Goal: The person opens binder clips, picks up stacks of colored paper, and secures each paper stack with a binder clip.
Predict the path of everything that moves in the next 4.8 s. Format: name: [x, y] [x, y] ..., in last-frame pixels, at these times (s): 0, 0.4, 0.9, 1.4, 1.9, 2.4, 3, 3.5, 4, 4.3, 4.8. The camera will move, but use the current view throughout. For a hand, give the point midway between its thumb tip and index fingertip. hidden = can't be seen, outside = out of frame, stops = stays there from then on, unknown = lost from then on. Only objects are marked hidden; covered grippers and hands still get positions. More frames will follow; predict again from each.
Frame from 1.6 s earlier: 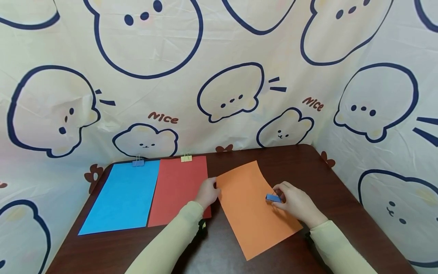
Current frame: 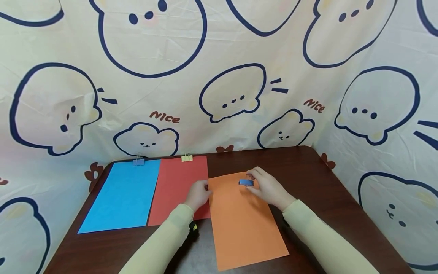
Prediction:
blue binder clip: [246, 183] [240, 176] [235, 173] [234, 173] [234, 174] [234, 174] [233, 177] stops
right hand: [242, 182] [236, 175] [232, 172] [231, 171] [230, 172] [230, 171] [230, 174] [229, 175] [230, 173] [230, 173] [229, 214]

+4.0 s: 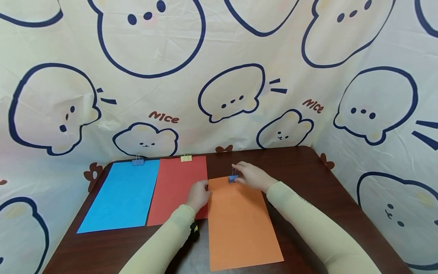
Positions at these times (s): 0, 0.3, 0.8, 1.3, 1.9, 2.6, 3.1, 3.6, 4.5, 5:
orange paper stack: [240, 218] [239, 218] [239, 218] [239, 219] [239, 219] [240, 204] [237, 188] [234, 184] stops
blue binder clip: [233, 179] [233, 178] [233, 180] [233, 180] [233, 180] [233, 170] [232, 158] [229, 156] stops
left hand: [208, 190] [208, 190] [208, 190] [204, 188] [199, 207] [199, 209] stops
right hand: [229, 173] [229, 173] [228, 214] [230, 242] [232, 246] [235, 227] [233, 208] [230, 202] stops

